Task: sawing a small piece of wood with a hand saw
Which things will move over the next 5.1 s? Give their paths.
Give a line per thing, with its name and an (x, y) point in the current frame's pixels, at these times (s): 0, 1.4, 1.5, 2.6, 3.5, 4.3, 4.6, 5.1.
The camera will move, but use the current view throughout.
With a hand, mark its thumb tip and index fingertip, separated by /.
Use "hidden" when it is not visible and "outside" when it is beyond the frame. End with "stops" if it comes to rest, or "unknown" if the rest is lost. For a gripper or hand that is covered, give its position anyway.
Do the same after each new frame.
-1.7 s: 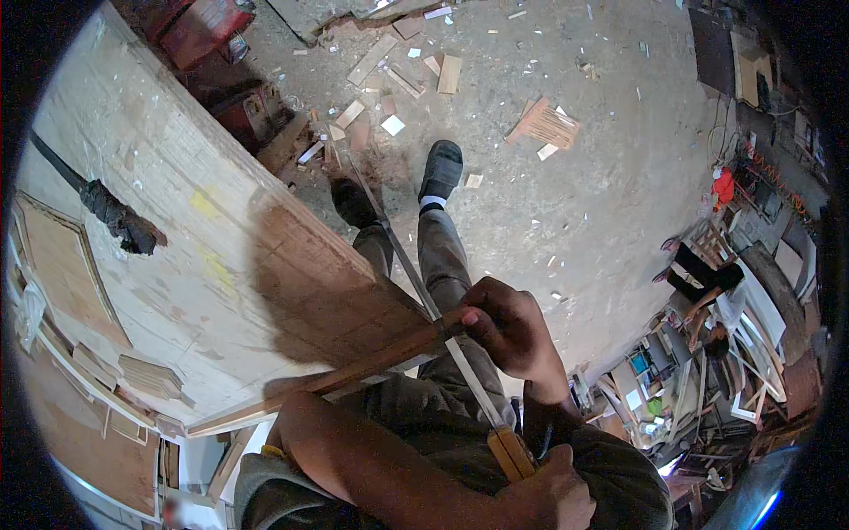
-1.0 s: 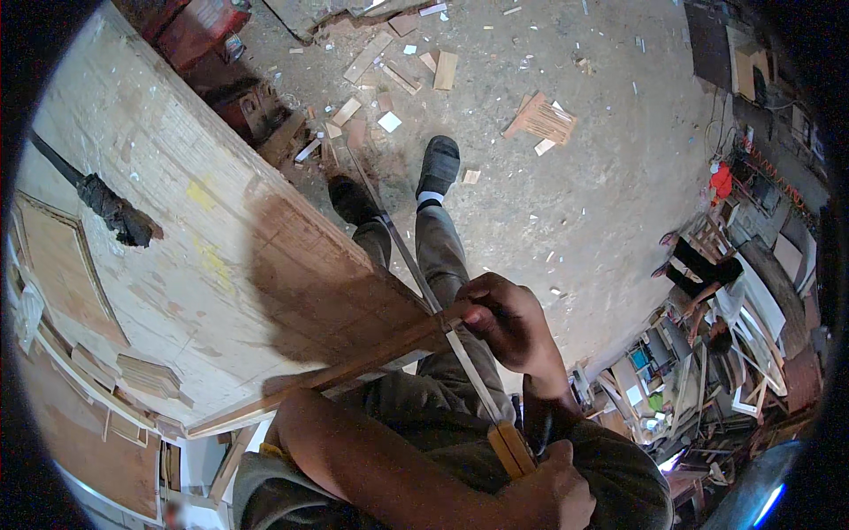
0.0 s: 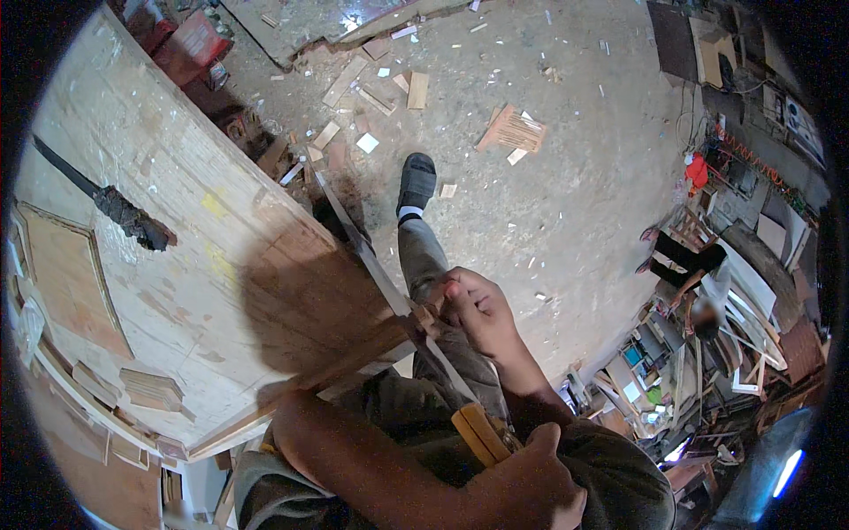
hand saw with yellow handle: (440, 360) hidden outside (649, 491) (593, 376) (642, 359) (679, 341) (630, 336)
long thin wood strip: (312, 386) (312, 386) (312, 386) (312, 386) (312, 386) (312, 386) (271, 433) (293, 403)
small wood offcut: (431, 311) (272, 313) (242, 310) (211, 353) stops
right hand: (446, 284)/(434, 295) (287, 316)/(271, 281) (258, 304)/(237, 276) (640, 510)/(635, 482) (588, 430)/(597, 430) (655, 389)/(640, 375) (668, 383)/(671, 365) (638, 368)/(638, 353)

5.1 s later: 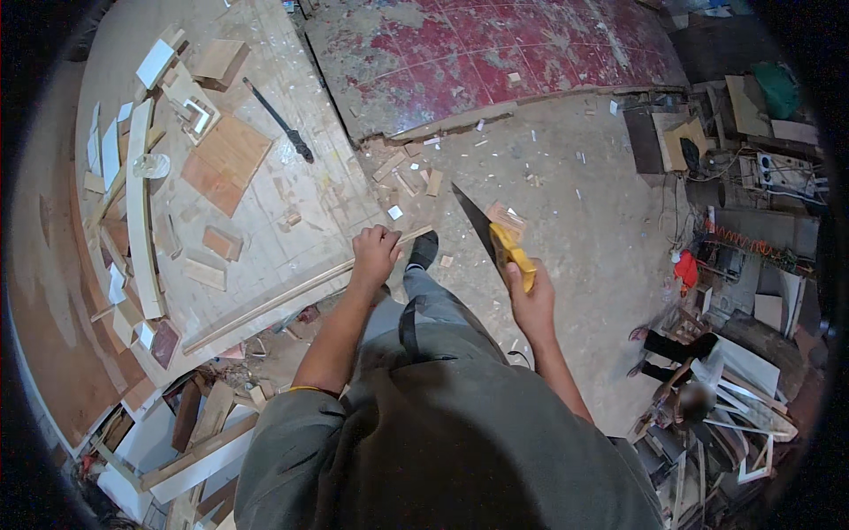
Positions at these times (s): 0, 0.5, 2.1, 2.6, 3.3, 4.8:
hand saw with yellow handle: (497, 241) (454, 243) (426, 251) (417, 266) (415, 261) (505, 250)
long thin wood strip: (308, 284) (299, 292) (301, 293) (296, 295) (291, 301) (296, 293)
small wood offcut: (292, 217) (292, 217) (292, 217) (292, 217) (292, 217) (401, 239)
left hand: (400, 249)/(397, 235) (385, 257)/(383, 242) (395, 248)/(390, 238) (377, 212)/(372, 201) (374, 213)/(370, 203) (403, 246)/(400, 231)
right hand: (512, 266)/(516, 266) (473, 273)/(479, 278) (442, 297)/(450, 302) (427, 313)/(438, 310) (433, 307)/(442, 310) (523, 294)/(519, 305)

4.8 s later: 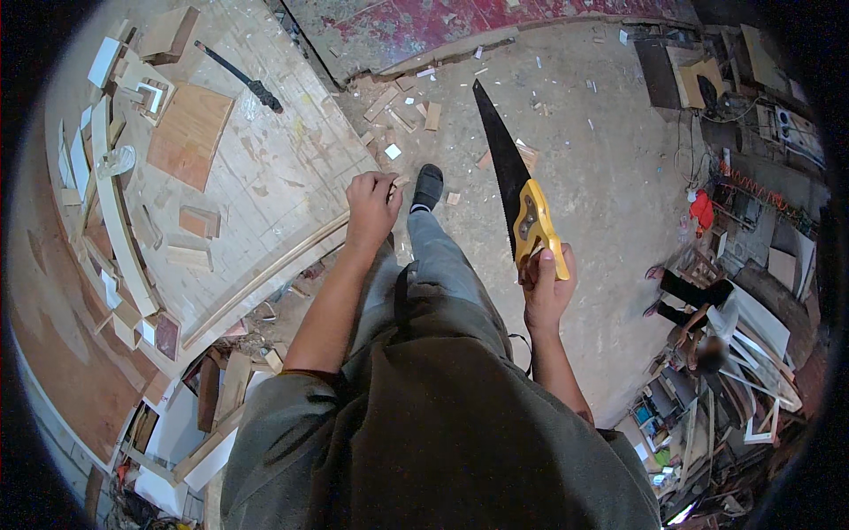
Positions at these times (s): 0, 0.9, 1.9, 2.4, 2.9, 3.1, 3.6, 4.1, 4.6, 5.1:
hand saw with yellow handle: (523, 192) (508, 187) (501, 184) (494, 178) (417, 129) (403, 126) (387, 129) (393, 129) (417, 125) (427, 198)
small wood offcut: (395, 184) (396, 183) (392, 187) (390, 189) (378, 193) (375, 194) (364, 191) (310, 170) stops
right hand: (547, 246)/(541, 258) (534, 238)/(530, 249) (528, 238)/(525, 249) (497, 233)/(504, 236) (420, 199)/(426, 173) (417, 195)/(421, 167) (409, 193)/(413, 168) (409, 191)/(414, 168) (418, 190)/(430, 169) (449, 258)/(459, 257)

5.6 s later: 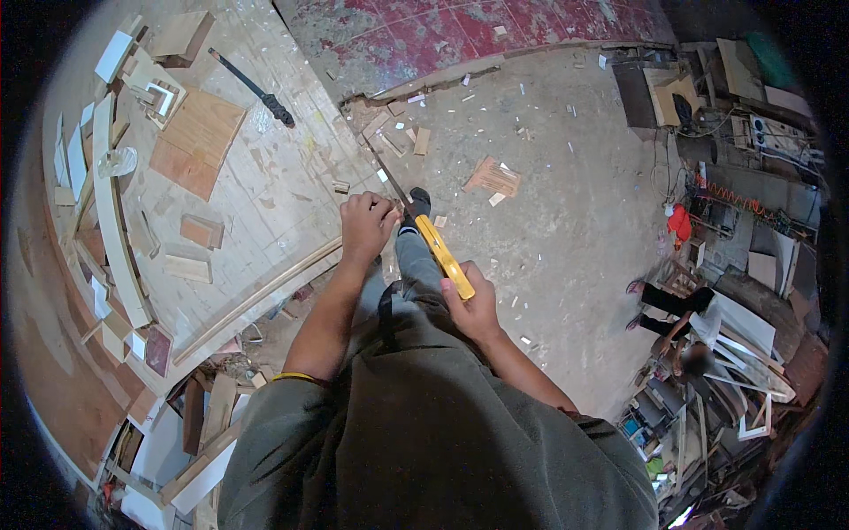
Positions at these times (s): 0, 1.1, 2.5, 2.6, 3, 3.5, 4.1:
hand saw with yellow handle: (422, 223) (415, 227) (454, 292) (456, 293) (459, 289) (454, 289) (452, 288)
left hand: (398, 214)/(390, 205) (375, 186)/(371, 177) (372, 187)/(368, 180) (371, 187)/(368, 181) (381, 204)/(381, 195) (371, 185)/(367, 169) (369, 183)/(366, 169)
right hand: (442, 279)/(451, 279) (428, 274)/(441, 280) (474, 348)/(478, 361) (480, 350)/(484, 365) (484, 349)/(489, 365) (479, 349)/(487, 364) (473, 348)/(484, 361)

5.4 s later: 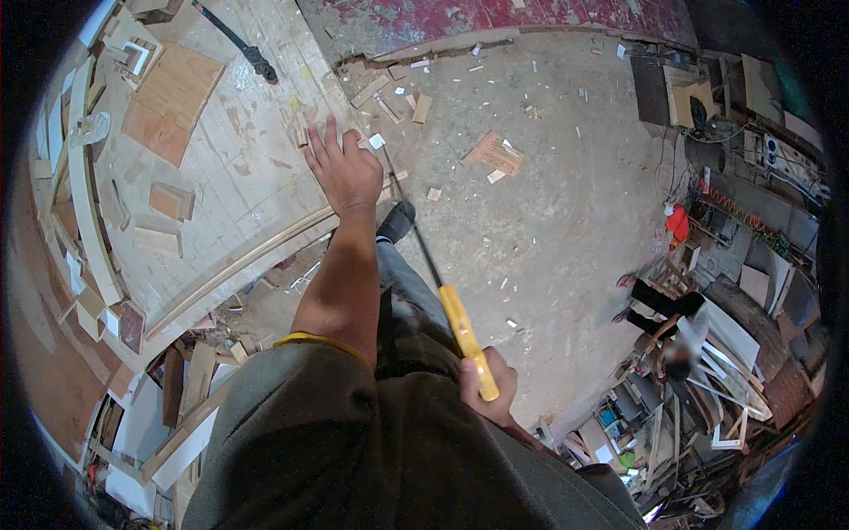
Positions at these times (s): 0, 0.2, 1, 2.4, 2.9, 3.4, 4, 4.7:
hand saw with yellow handle: (443, 288) (430, 294) (498, 242) (404, 205) (454, 301) (510, 256) (445, 235) (433, 235)
left hand: (357, 149)/(355, 134) (357, 150)/(354, 135) (359, 153)/(354, 137) (358, 153)/(357, 139) (355, 148)/(356, 140) (381, 196)/(364, 178) (367, 148)/(360, 138) (363, 138)/(353, 126)
right hand: (459, 358)/(468, 366) (451, 364)/(462, 369) (516, 330)/(510, 341) (413, 242)/(423, 260) (471, 365)/(477, 373) (526, 329)/(518, 341) (467, 294)/(472, 306) (447, 289)/(459, 304)

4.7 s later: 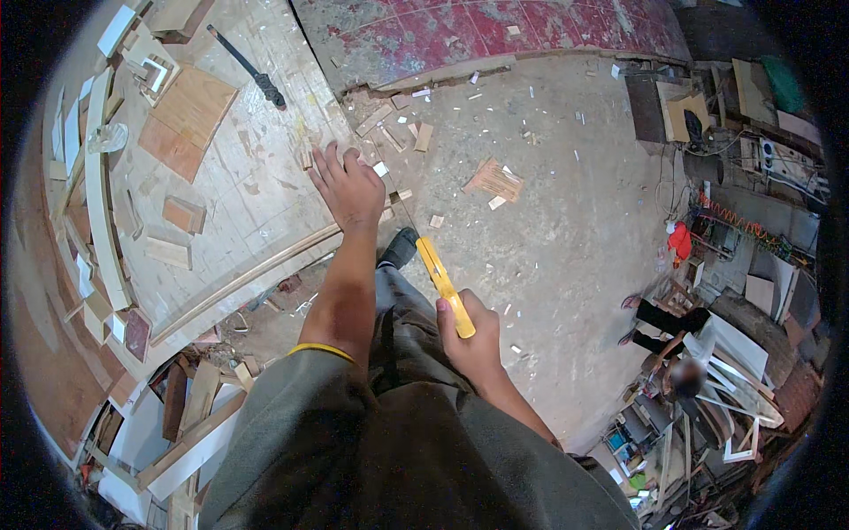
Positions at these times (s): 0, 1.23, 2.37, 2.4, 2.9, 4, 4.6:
hand saw with yellow handle: (427, 252) (433, 259) (435, 250) (439, 251) (411, 207) (438, 235) (434, 238)
right hand: (440, 302)/(452, 317) (446, 313)/(450, 321) (462, 301)/(471, 315) (465, 303)/(472, 315) (432, 266)/(435, 236) (453, 288)/(455, 255) (455, 294)/(456, 263)

